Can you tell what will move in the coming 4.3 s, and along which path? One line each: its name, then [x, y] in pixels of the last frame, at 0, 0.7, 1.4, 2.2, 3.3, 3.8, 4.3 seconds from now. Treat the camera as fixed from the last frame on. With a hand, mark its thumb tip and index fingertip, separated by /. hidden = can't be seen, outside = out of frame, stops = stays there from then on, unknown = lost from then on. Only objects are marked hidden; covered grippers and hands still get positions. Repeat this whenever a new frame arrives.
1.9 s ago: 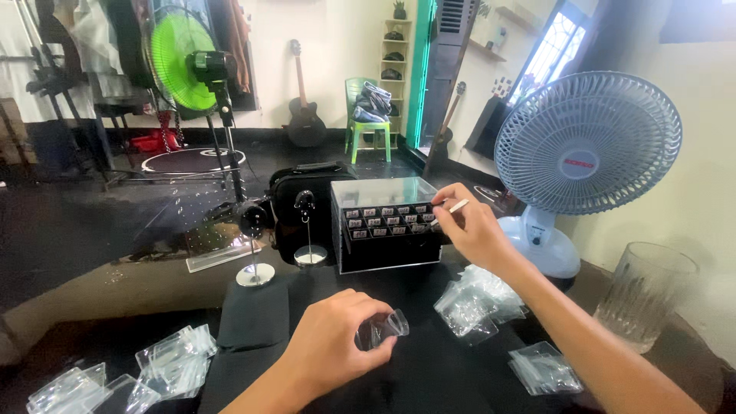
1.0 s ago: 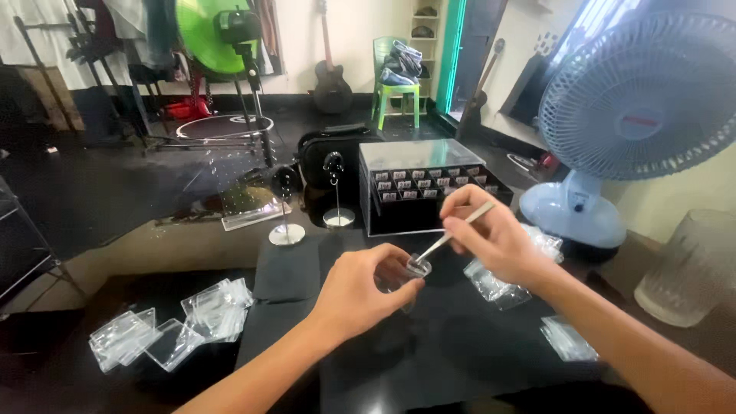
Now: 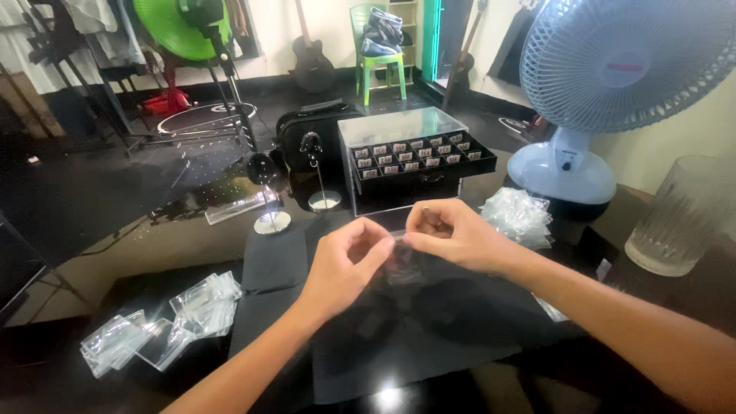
small clear zip bag: [399, 256] [399, 250] [399, 251] [519, 200] hidden hidden hidden
small clear zip bag: hidden hidden hidden hidden [310, 250] [390, 281] [388, 275]
left hand: [394, 243]/[390, 248] [388, 238]/[388, 242] [391, 236]/[390, 231] [334, 239]/[337, 235] [310, 248]/[308, 243] [397, 272]/[396, 247] unknown
right hand: [407, 239]/[407, 243] [409, 236]/[406, 236] [408, 228]/[405, 229] [516, 190]/[519, 191] [408, 248]/[399, 247] [402, 258]/[403, 266] [406, 257]/[406, 267]

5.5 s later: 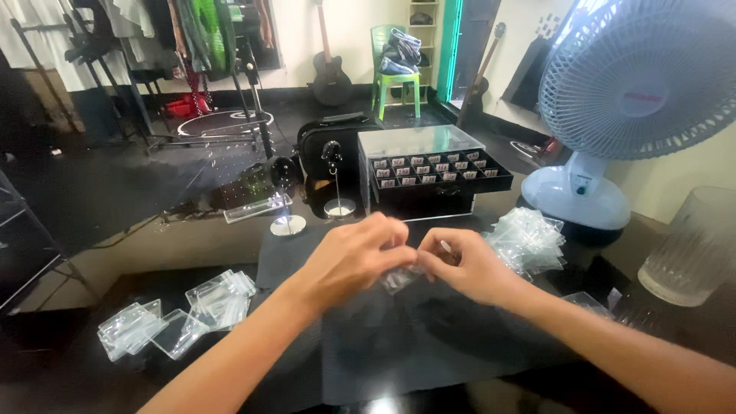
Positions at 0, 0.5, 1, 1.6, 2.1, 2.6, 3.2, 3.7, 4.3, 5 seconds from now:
metal tweezers: [445, 246] [447, 241] [506, 138] [479, 157] [487, 154] [492, 154] [446, 210] [489, 151] [479, 154] [481, 155]
small clear zip bag: [401, 276] [407, 257] [390, 248] [392, 256] [391, 254] [395, 258] stops
left hand: [407, 261]/[406, 257] [422, 281]/[410, 244] [401, 260]/[401, 230] [404, 269]/[403, 240] [406, 267]/[402, 239] [411, 273]/[407, 247] [419, 269]/[407, 233] [418, 272]/[409, 245] stops
right hand: [417, 257]/[418, 265] [421, 254]/[425, 257] [514, 107]/[494, 146] [467, 157]/[472, 156] [480, 150]/[483, 148] [487, 147]/[493, 142] [441, 206]/[435, 196] [483, 146]/[486, 144] [466, 155]/[464, 155] [470, 155]/[470, 152]

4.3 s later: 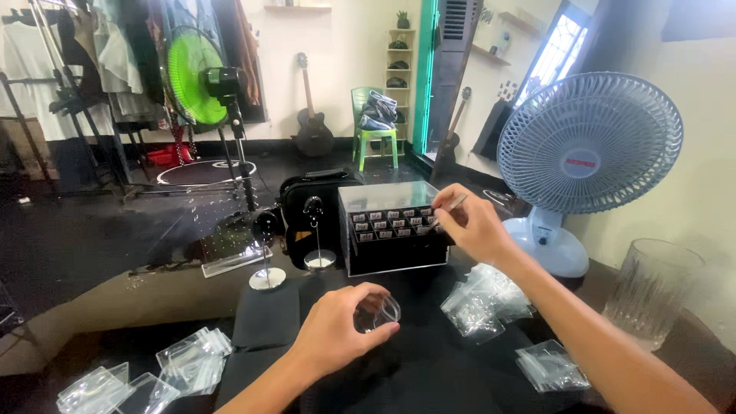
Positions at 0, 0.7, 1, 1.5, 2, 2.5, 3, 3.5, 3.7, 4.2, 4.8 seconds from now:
metal tweezers: [449, 212] [450, 212] [450, 213] [452, 210] [454, 208] [424, 257] [418, 265] [413, 272] [411, 275] [413, 271] [416, 266]
left hand: [397, 328]/[389, 301] [395, 328]/[388, 301] [396, 329]/[388, 303] [394, 328]/[388, 304] [394, 329]/[388, 304] [392, 320]/[381, 290] [391, 309]/[370, 300] [387, 288]/[386, 290] [388, 293]/[384, 289] [383, 295]/[382, 294] [378, 286]/[378, 282]
right hand: [437, 212]/[436, 212] [441, 212]/[441, 210] [441, 213]/[440, 209] [444, 208]/[445, 203] [447, 204]/[447, 202] [418, 256]/[410, 241] [402, 267]/[394, 275] [392, 292]/[387, 292] [396, 291]/[389, 292] [390, 298]/[384, 295] [392, 282]/[390, 283]

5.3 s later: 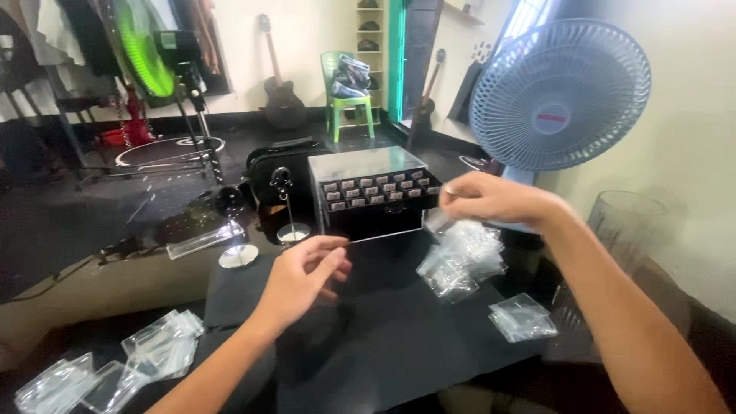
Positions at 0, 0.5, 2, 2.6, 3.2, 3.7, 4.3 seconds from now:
metal tweezers: hidden hidden hidden [395, 245] hidden hidden [444, 168]
small clear zip bag: [442, 223] [469, 230] hidden hidden hidden hidden hidden
small clear zip bag: hidden hidden [167, 327] [358, 294] [359, 282] [344, 274] [351, 285]
left hand: [344, 254]/[348, 245] [341, 272]/[349, 266] [174, 328]/[156, 319] [365, 286]/[361, 265] [367, 300]/[355, 281] [361, 281]/[353, 250] [363, 297]/[364, 264]
right hand: [442, 212]/[445, 221] [468, 217]/[466, 211] [402, 275]/[400, 283] [362, 270]/[358, 271] [370, 274]/[363, 275] [391, 221]/[374, 244] [428, 171]/[437, 174]

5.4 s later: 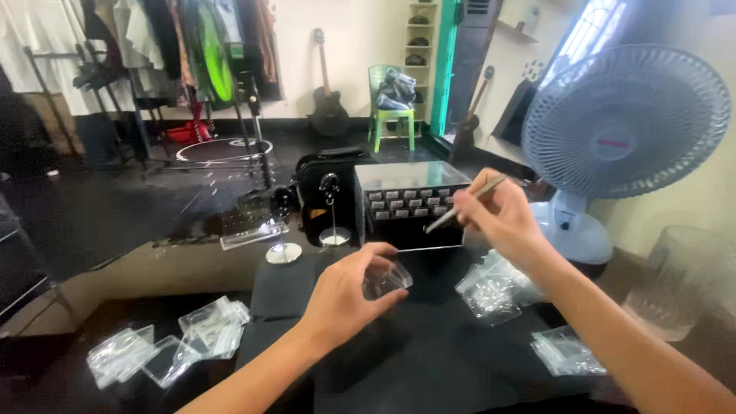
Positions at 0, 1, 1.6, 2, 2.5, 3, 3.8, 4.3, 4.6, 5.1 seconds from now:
metal tweezers: [463, 205] [429, 249] [427, 254] [431, 253] [428, 255] [433, 243] [478, 210] [506, 190] hidden hidden
small clear zip bag: [386, 279] [407, 288] [406, 291] [407, 290] [399, 285] [399, 270] [513, 253] hidden hidden hidden
small clear zip bag: hidden hidden hidden hidden hidden hidden hidden hidden [208, 303] [397, 315]
left hand: [405, 296]/[395, 255] [405, 272]/[401, 259] [398, 273]/[398, 273] [399, 275]/[398, 272] [396, 273]/[393, 270] [395, 265]/[393, 263] [326, 259]/[324, 261] [216, 325]/[220, 296] [212, 314]/[214, 292] [413, 307]/[396, 287]
right hand: [455, 197]/[468, 204] [410, 271]/[406, 267] [403, 273]/[400, 273] [401, 270]/[398, 270] [402, 270]/[399, 269] [408, 262]/[404, 261] [507, 238]/[514, 234] [494, 195]/[521, 225] [447, 248]/[456, 260] [401, 288]/[402, 299]

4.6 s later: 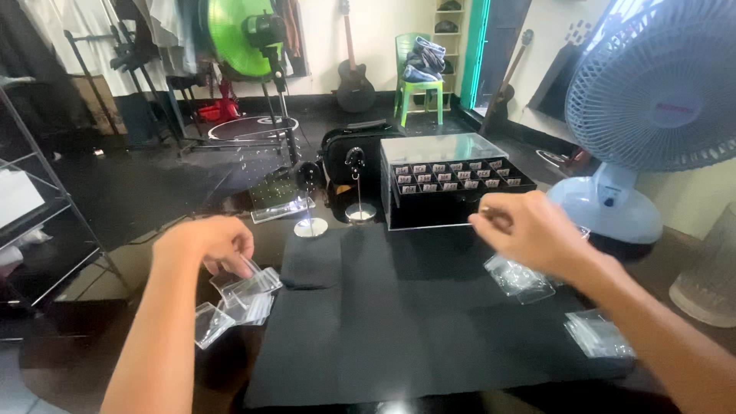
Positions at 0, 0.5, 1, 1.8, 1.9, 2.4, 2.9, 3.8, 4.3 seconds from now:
metal tweezers: hidden hidden hidden hidden hidden [545, 187] [509, 163] [513, 161] [469, 220]
small clear zip bag: [244, 275] [428, 291] [426, 278] [431, 280] [431, 280] [416, 254] [414, 259] stops
left hand: [248, 285]/[249, 264] [445, 283]/[427, 263] [432, 263]/[422, 261] [436, 281]/[430, 263] [443, 292]/[433, 265] [428, 265]/[425, 229] [429, 274]/[427, 238] [434, 273]/[423, 237] [442, 271]/[423, 237]
right hand: [481, 224]/[490, 237] [432, 264]/[433, 275] [435, 265]/[430, 266] [442, 266]/[440, 258] [442, 267]/[438, 260] [573, 138]/[525, 180] [498, 164]/[502, 170] [502, 160]/[514, 166] [455, 226]/[465, 227]

